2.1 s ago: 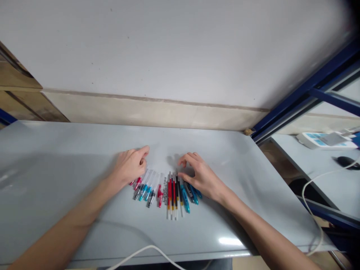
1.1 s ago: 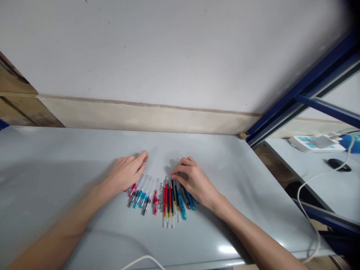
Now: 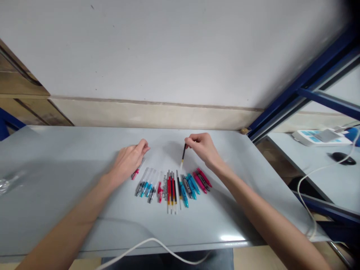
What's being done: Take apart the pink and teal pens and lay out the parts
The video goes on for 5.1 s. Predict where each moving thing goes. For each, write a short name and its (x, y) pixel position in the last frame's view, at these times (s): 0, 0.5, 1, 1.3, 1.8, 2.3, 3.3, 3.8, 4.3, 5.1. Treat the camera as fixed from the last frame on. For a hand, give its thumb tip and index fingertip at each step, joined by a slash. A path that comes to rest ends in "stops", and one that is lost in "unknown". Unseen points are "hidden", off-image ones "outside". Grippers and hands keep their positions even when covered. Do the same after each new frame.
black ink refill: (183, 154) (189, 164) (177, 157) (177, 153) (166, 158) (166, 158) (165, 158) (159, 154) (161, 154) (163, 158)
clear pen barrel with pink clip: (143, 153) (159, 163) (160, 167) (159, 163) (154, 163) (156, 159) (156, 161) (149, 158) (150, 159) (151, 163)
left hand: (146, 148)/(146, 150) (165, 163)/(165, 164) (166, 165)/(167, 164) (165, 164)/(165, 163) (163, 160)/(163, 160) (162, 159)/(162, 162) (159, 159)/(161, 162) (156, 154)/(155, 159) (156, 155)/(156, 160) (161, 159)/(160, 162)
right hand: (186, 143)/(187, 150) (185, 145)/(185, 154) (187, 145)/(184, 148) (189, 144)/(186, 148) (176, 154)/(176, 158) (174, 156)/(174, 159) (169, 162)/(171, 170) (164, 205)/(167, 193) (162, 197)/(167, 196) (174, 159)/(175, 157)

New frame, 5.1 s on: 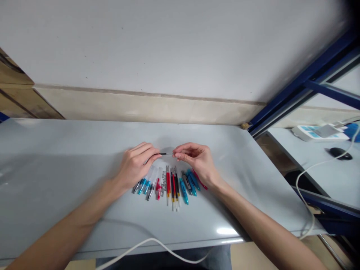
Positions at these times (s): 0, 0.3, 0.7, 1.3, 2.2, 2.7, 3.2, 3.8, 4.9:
black ink refill: (163, 154) (168, 159) (171, 161) (165, 156) (165, 158) hidden hidden hidden (164, 157)
clear pen barrel with pink clip: (150, 159) (146, 161) (142, 164) (138, 161) (136, 160) (136, 162) (137, 162) (138, 162) (153, 160)
pink pen grip section: (206, 174) (206, 174) (206, 174) (206, 174) (204, 165) (173, 149) (176, 154) (176, 155) (174, 156)
left hand: (160, 154)/(159, 158) (166, 161)/(165, 161) (168, 162)/(168, 164) (163, 159)/(165, 160) (162, 159)/(165, 161) (162, 160)/(165, 159) (163, 160)/(166, 159) (163, 161)/(166, 160) (164, 160)/(164, 158)
right hand: (175, 154)/(175, 152) (172, 159)/(172, 146) (190, 167)/(182, 151) (209, 185)/(197, 158) (207, 171)/(198, 161) (180, 144)/(180, 150) (182, 147)/(182, 156) (183, 149)/(180, 153) (180, 157)/(173, 157)

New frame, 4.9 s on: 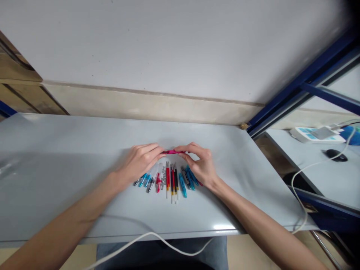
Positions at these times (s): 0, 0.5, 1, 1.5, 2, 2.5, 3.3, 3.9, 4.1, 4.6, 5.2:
black ink refill: (176, 179) (176, 179) (176, 179) (176, 179) (176, 179) (176, 179) (176, 179) (177, 170) (178, 171) (188, 157) (180, 148)
clear pen barrel with pink clip: hidden hidden hidden hidden hidden hidden (141, 165) (143, 152) (144, 148) (144, 139) (160, 154)
left hand: (164, 155)/(164, 154) (166, 154)/(169, 153) (167, 156)/(169, 154) (166, 152)/(165, 153) (167, 152)/(167, 151) (162, 149)/(163, 151) (148, 144)/(143, 152) (147, 149)/(142, 153) (146, 147)/(142, 151) (148, 140)/(146, 141) (165, 154)/(168, 153)
right hand: (180, 153)/(173, 152) (176, 155)/(176, 150) (178, 151)/(180, 159) (182, 147)/(186, 160) (182, 144)/(191, 160) (183, 145)/(186, 157) (175, 161)/(178, 160) (178, 156)/(183, 164) (177, 154)/(178, 161) (192, 141)/(196, 153) (190, 139)/(186, 143)

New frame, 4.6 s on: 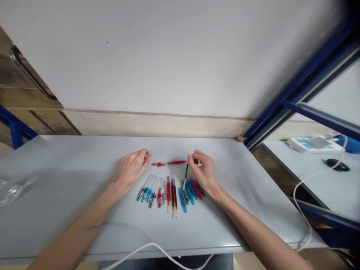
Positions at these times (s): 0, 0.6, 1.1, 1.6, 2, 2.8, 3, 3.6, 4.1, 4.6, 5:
black ink refill: (186, 172) (178, 164) (179, 157) (175, 160) (169, 169) (163, 163) (163, 164) (165, 165) (167, 167) (169, 170) (169, 170)
clear pen barrel with pink clip: (146, 156) (161, 170) (160, 165) (160, 166) (160, 169) (155, 165) (156, 166) (157, 167) hidden hidden hidden
left hand: (150, 156)/(148, 157) (166, 170)/(168, 168) (163, 166)/(166, 167) (164, 167)/(166, 167) (166, 170)/(165, 172) (160, 163)/(161, 167) (160, 163)/(161, 168) (161, 165)/(163, 168) (165, 168)/(168, 169) stops
right hand: (189, 156)/(194, 168) (187, 155)/(185, 158) (190, 152)/(188, 156) (186, 157)/(185, 160) (176, 166)/(179, 176) (166, 203)/(168, 194) (166, 200)/(168, 194) (177, 172)/(180, 169) (179, 164)/(179, 164) stops

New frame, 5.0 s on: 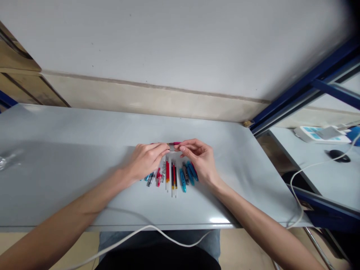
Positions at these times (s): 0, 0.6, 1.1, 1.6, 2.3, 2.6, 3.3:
clear pen barrel with pink clip: hidden hidden (147, 152) (140, 148) stops
smoky black pen grip section: (200, 166) (200, 166) (200, 166) (200, 166) (198, 140) (178, 144) (174, 145)
left hand: (165, 151)/(170, 152) (169, 153)/(171, 153) (172, 156)/(168, 158) (163, 149)/(165, 151) (165, 152)/(170, 151) (165, 153)/(170, 154) (163, 150)/(168, 149)
right hand: (180, 146)/(180, 146) (175, 151)/(175, 151) (173, 152)/(173, 162) (205, 177)/(198, 152) (200, 123)/(193, 147) (184, 139)/(178, 144) (179, 145)/(175, 144)

